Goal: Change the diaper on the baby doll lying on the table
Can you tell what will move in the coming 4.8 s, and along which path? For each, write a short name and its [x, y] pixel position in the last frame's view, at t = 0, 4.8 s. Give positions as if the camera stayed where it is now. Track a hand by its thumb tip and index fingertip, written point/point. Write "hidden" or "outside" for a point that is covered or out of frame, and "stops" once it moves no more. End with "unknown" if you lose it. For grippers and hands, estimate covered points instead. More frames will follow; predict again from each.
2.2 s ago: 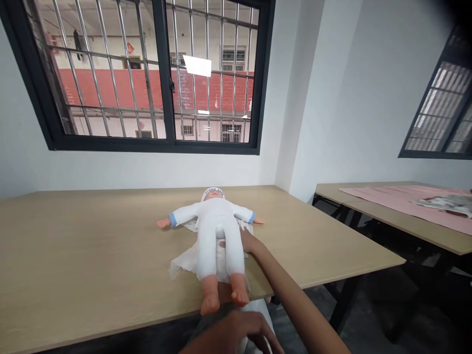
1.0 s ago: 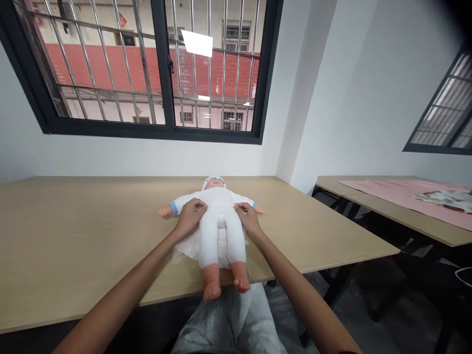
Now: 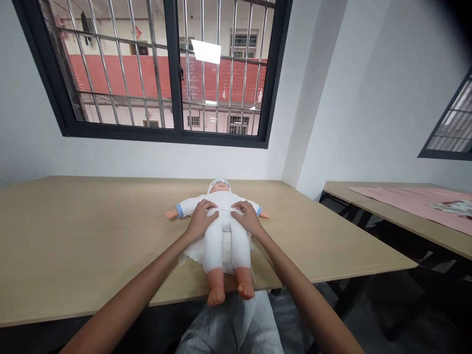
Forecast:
white disposable diaper: [226, 238] [222, 214]
left hand: [217, 211]/[218, 209] [241, 207]/[240, 198]

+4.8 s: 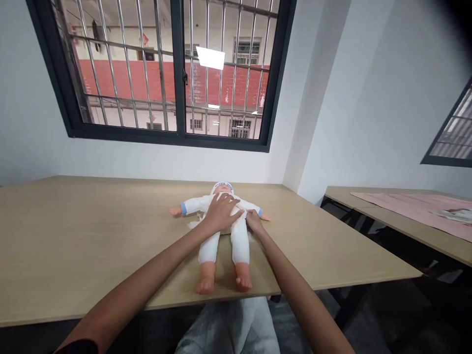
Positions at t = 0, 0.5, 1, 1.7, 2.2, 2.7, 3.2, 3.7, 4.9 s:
left hand: [242, 211]/[241, 203] [243, 217]/[242, 215] [248, 227]/[251, 223] [251, 235]/[249, 226] [251, 235]/[249, 227] [247, 231]/[248, 226] [246, 231]/[249, 226] [246, 231]/[248, 230] [248, 230]/[248, 221]
right hand: [242, 213]/[241, 215] [249, 237]/[247, 235] [249, 219]/[250, 221] [253, 235]/[250, 227] [249, 223]/[248, 225] [250, 225]/[250, 225] [247, 228]/[247, 228] [249, 226]/[247, 220] [253, 221]/[250, 211]

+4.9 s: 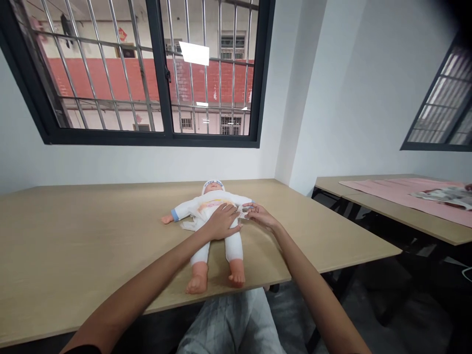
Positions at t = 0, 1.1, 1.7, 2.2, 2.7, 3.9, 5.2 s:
left hand: [242, 225]/[241, 215] [250, 216]/[242, 212] [251, 224]/[242, 217] [253, 226]/[247, 218] [255, 230]/[249, 215] [242, 218]/[236, 211] [193, 223]/[197, 221]
right hand: [246, 216]/[243, 206] [248, 209]/[249, 205] [249, 204]/[251, 203] [231, 201]/[233, 195] [232, 188]/[235, 189] [246, 202]/[245, 205] [246, 204]/[245, 207]

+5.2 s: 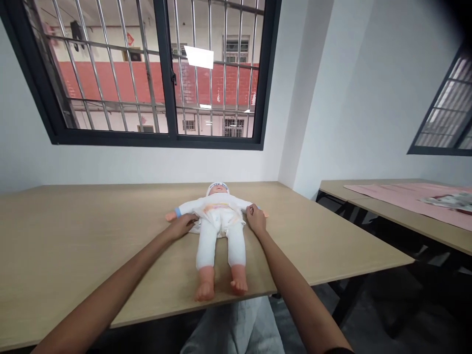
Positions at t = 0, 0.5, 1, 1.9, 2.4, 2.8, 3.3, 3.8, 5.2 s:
left hand: [196, 226]/[200, 224] [193, 215]/[190, 217] [190, 215]/[189, 214] [189, 215]/[188, 213] [189, 215]/[189, 212] [189, 213]/[188, 211] [188, 212]/[187, 211] [189, 209]/[188, 209] [217, 209]/[218, 211]
right hand: [249, 207]/[248, 211] [249, 208]/[248, 211] [249, 208]/[248, 211] [249, 208]/[248, 212] [249, 207]/[248, 210] [191, 217]/[198, 213] [208, 204]/[211, 207] [206, 206]/[203, 207] [212, 219]/[214, 204]

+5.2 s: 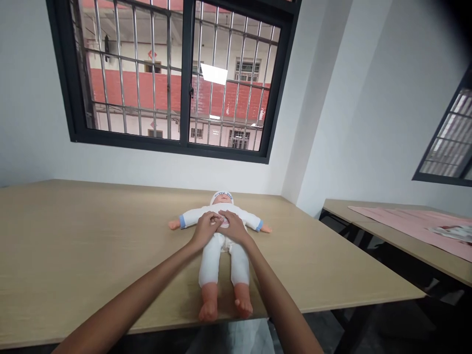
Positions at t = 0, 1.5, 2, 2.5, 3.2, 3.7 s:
left hand: [223, 219]/[223, 221] [185, 215]/[182, 216] unknown
right hand: [216, 228]/[219, 212] [263, 218]/[261, 220] stops

